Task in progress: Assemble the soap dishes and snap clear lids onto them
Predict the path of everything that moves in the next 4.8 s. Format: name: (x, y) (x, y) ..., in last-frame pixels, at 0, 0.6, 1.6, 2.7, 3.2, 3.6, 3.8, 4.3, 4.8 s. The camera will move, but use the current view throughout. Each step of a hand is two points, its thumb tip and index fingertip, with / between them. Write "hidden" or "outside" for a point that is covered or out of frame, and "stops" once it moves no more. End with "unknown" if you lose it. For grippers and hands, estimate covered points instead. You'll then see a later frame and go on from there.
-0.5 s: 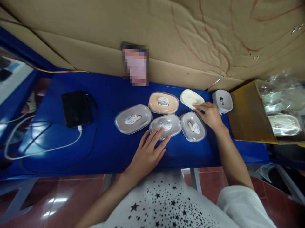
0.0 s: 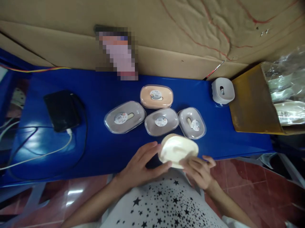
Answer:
gray slotted soap tray: (223, 91) (223, 91) (172, 138) (166, 139) (167, 140) (169, 138) (167, 137) (167, 138) (207, 134)
clear oval lid with sticker: hidden hidden (217, 95) (217, 95) (218, 93) (232, 107) (171, 138) (165, 137) (207, 134)
cream soap dish base: (178, 151) (163, 151) (169, 151) hidden hidden hidden hidden hidden hidden
left hand: (160, 163)/(168, 159) (150, 161)/(158, 155) (160, 152)/(161, 134) (159, 153)/(164, 143) (157, 151)/(162, 143) (158, 150)/(160, 135) (158, 150)/(157, 130) (157, 149)/(159, 132) (126, 139)/(118, 127)
right hand: (189, 164)/(181, 162) (184, 129)/(177, 120) (182, 153)/(175, 148) (172, 152)/(167, 149) (212, 105)/(220, 96) (231, 127)/(236, 112) (186, 152)/(185, 141) (180, 150)/(172, 143) (210, 148)/(215, 138)

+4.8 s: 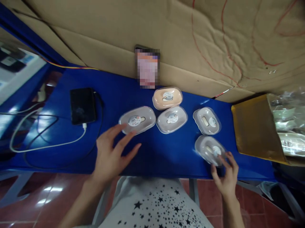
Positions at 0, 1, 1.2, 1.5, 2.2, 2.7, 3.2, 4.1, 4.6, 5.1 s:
gray slotted soap tray: (138, 121) (175, 144) (171, 142) (181, 144) (200, 153) stops
peach slotted soap tray: (167, 99) (167, 99) (167, 99) (167, 99) (167, 99) (174, 100) (179, 105) (183, 100) (184, 103) (182, 106)
gray slotted soap tray: (207, 121) (207, 121) (207, 121) (207, 121) (205, 108) (219, 106) (219, 106) (219, 106) (214, 105) (215, 105)
gray slotted soap tray: (172, 120) (172, 120) (172, 120) (172, 120) (172, 120) (194, 124) (196, 122) (219, 123) (217, 127) (217, 127)
gray slotted soap tray: (210, 150) (233, 114) stops
clear oval lid with sticker: (172, 119) (172, 119) (193, 125) (216, 138) (235, 144) stops
clear oval lid with sticker: (168, 97) (168, 97) (168, 97) (168, 97) (168, 97) (174, 98) (179, 100) (184, 94) (187, 96) (183, 90)
clear oval lid with sticker: (209, 120) (209, 120) (209, 120) (209, 120) (206, 108) (218, 105) (218, 105) (218, 105) (219, 103) (236, 102)
clear oval lid with sticker: (212, 150) (268, 113) stops
left hand: (136, 143)/(136, 130) (168, 146)/(172, 139) (167, 154)/(170, 146) (172, 155)/(176, 149) (166, 110)/(171, 97) (173, 107)/(176, 97) (178, 113)/(182, 104) (181, 106)/(181, 103) (182, 109)/(184, 105) (182, 114)/(187, 110)
right hand: (212, 164)/(219, 155) (197, 129)/(200, 117) (184, 138)/(191, 122) (206, 148)/(212, 136) (201, 116)/(206, 106) (187, 129)/(188, 120) (188, 133)/(185, 124) (213, 117)/(199, 116) (198, 117)/(200, 104) (209, 111)/(206, 106)

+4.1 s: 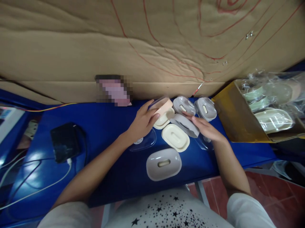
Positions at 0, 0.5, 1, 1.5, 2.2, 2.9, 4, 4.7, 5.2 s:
gray slotted soap tray: (164, 164) (164, 164) (164, 164) (164, 164) (164, 164) (166, 176) (152, 104) stops
peach slotted soap tray: (161, 108) (162, 110) (162, 113) (154, 115) (153, 116) (143, 123) (141, 122) (179, 102) (180, 105)
gray slotted soap tray: (184, 106) (186, 106) (185, 106) (196, 124) stops
gray slotted soap tray: (185, 125) (179, 131) (179, 131) (179, 131) (179, 131) (179, 131) (179, 131) (189, 120) (197, 107)
gray slotted soap tray: (206, 109) (206, 109) (206, 109) (211, 106) (209, 107) (208, 103) stops
clear oval lid with sticker: (205, 142) (205, 142) (205, 142) (205, 142) (205, 142) (205, 142) (211, 127) (217, 130) (217, 130)
clear oval lid with sticker: (143, 141) (143, 141) (143, 141) (143, 141) (143, 141) (143, 141) (143, 141) (143, 141) (142, 155)
clear oval lid with sticker: (159, 103) (161, 103) (153, 107) stops
clear oval lid with sticker: (185, 105) (187, 104) (191, 103) (191, 103) (191, 103) (191, 103) (191, 103) hidden hidden
cream soap dish base: (166, 169) (166, 169) (166, 169) (166, 169) (166, 169) (166, 169) (166, 169) (166, 169) (174, 166)
left hand: (158, 115)/(160, 111) (159, 117)/(162, 113) (162, 122)/(167, 116) (161, 124)/(168, 119) (161, 125)/(168, 120) (162, 186)/(163, 164) (145, 133)/(147, 127) (168, 112)/(173, 108) (148, 162)/(146, 146)
right hand: (189, 117)/(180, 118) (181, 119)/(180, 106) (187, 111)/(186, 107) (204, 107)/(201, 108) (205, 117)/(206, 107) unknown

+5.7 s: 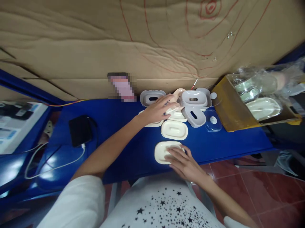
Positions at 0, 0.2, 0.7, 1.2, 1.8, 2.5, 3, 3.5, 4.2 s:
gray slotted soap tray: (153, 98) (153, 98) (153, 98) (153, 98) (155, 104) (162, 133) (157, 145) (151, 138) (148, 134)
clear oval lid with sticker: (160, 119) (166, 111) (157, 118) (157, 118) (157, 118) (157, 118) (157, 118) (157, 118) (148, 131)
cream soap dish base: (169, 153) (160, 151) (150, 147) (150, 140) (152, 137) (147, 138) (146, 138) (152, 145) hidden
cream soap dish base: (174, 130) (174, 130) (174, 132) (177, 138) stops
left hand: (169, 114)/(176, 106) (162, 124)/(167, 116) (146, 159)/(145, 152) (148, 150)/(144, 141) (148, 148)/(147, 136) (147, 147)/(148, 132) (147, 151)/(147, 126) (145, 150)/(150, 135) (146, 149)/(139, 120)
right hand: (171, 164)/(165, 159) (162, 164)/(155, 158) (179, 144)/(175, 135) (169, 129)/(164, 121) (162, 106)/(161, 108) (168, 118)/(166, 119) (158, 141)/(153, 132) (159, 140)/(152, 132) (157, 141)/(151, 128)

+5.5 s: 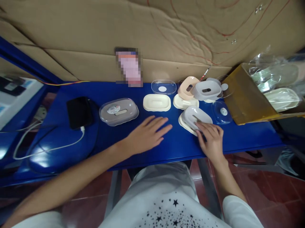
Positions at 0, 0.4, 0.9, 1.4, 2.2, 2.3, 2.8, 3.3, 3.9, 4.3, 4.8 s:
peach slotted soap tray: (188, 88) (188, 88) (188, 88) (188, 88) (188, 88) (188, 88) (188, 88) (188, 88) (189, 87) (175, 110) (164, 125)
gray slotted soap tray: (197, 118) (169, 129) (191, 122) (168, 126) (165, 128) (164, 128) (159, 132) (123, 130) (117, 128) stops
clear oval lid with sticker: (222, 113) (222, 113) (222, 113) (222, 113) (167, 127) (165, 127) (159, 130) (123, 128) (117, 126) stops
cream soap dish base: (157, 103) (157, 103) (157, 103) (157, 103) (157, 103) (157, 103) (157, 103) (154, 103) (172, 130) (165, 125) hidden
left hand: (159, 135)/(170, 127) (165, 139)/(172, 125) (163, 138)/(170, 124) (161, 139)/(169, 126) (157, 140)/(163, 113) (156, 140)/(164, 114) (154, 144)/(159, 123) (124, 139)/(114, 122) (164, 139)/(164, 134) (159, 134)/(161, 111) (160, 136)/(161, 122)
right hand: (197, 132)/(194, 123) (180, 139)/(169, 134) (191, 138)/(188, 128) (197, 126)/(196, 117) (177, 140)/(168, 128) (176, 139)/(166, 127) (171, 141)/(167, 122) (162, 113)/(158, 105) (183, 100)/(182, 91) (187, 122)/(180, 116) (172, 139)/(164, 129)

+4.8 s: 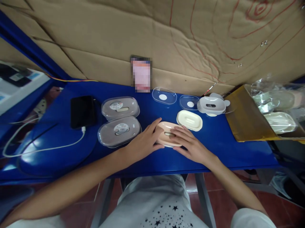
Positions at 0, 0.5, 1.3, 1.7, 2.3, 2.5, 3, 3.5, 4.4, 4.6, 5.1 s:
peach slotted soap tray: (168, 134) (168, 135) (166, 130) (166, 130) (165, 132) (166, 131) (166, 131) (167, 131) (167, 100) stops
clear oval lid with sticker: (164, 96) (164, 97) (167, 128) (165, 128) (165, 130) (165, 129) (166, 129) (167, 129) (168, 98) stops
clear oval lid with sticker: (189, 103) (189, 103) (189, 103) (189, 103) (189, 103) (189, 103) (189, 103) (189, 103) (189, 103) (189, 103) (186, 118)
cream soap dish base: (190, 120) (190, 120) (190, 120) (190, 120) (190, 120) (190, 120) (190, 120) (190, 120) (175, 124) (167, 130) (165, 131)
left hand: (161, 144)/(165, 130) (162, 144)/(162, 135) (162, 140)/(164, 120) (162, 140)/(165, 119) (162, 143)/(163, 117) (160, 141)/(164, 118) (161, 140)/(164, 117) (160, 141)/(164, 117) (163, 144)/(172, 130) (164, 146)/(169, 139) (161, 143)/(166, 137)
right hand: (175, 149)/(168, 139) (169, 105)/(168, 104) (172, 141)/(170, 120) (169, 142)/(162, 126) (168, 143)/(160, 129) (168, 143)/(160, 131) (168, 142)/(160, 129) (167, 144)/(160, 129) (181, 136)/(175, 124) (187, 117)/(182, 108) (190, 121)/(186, 115)

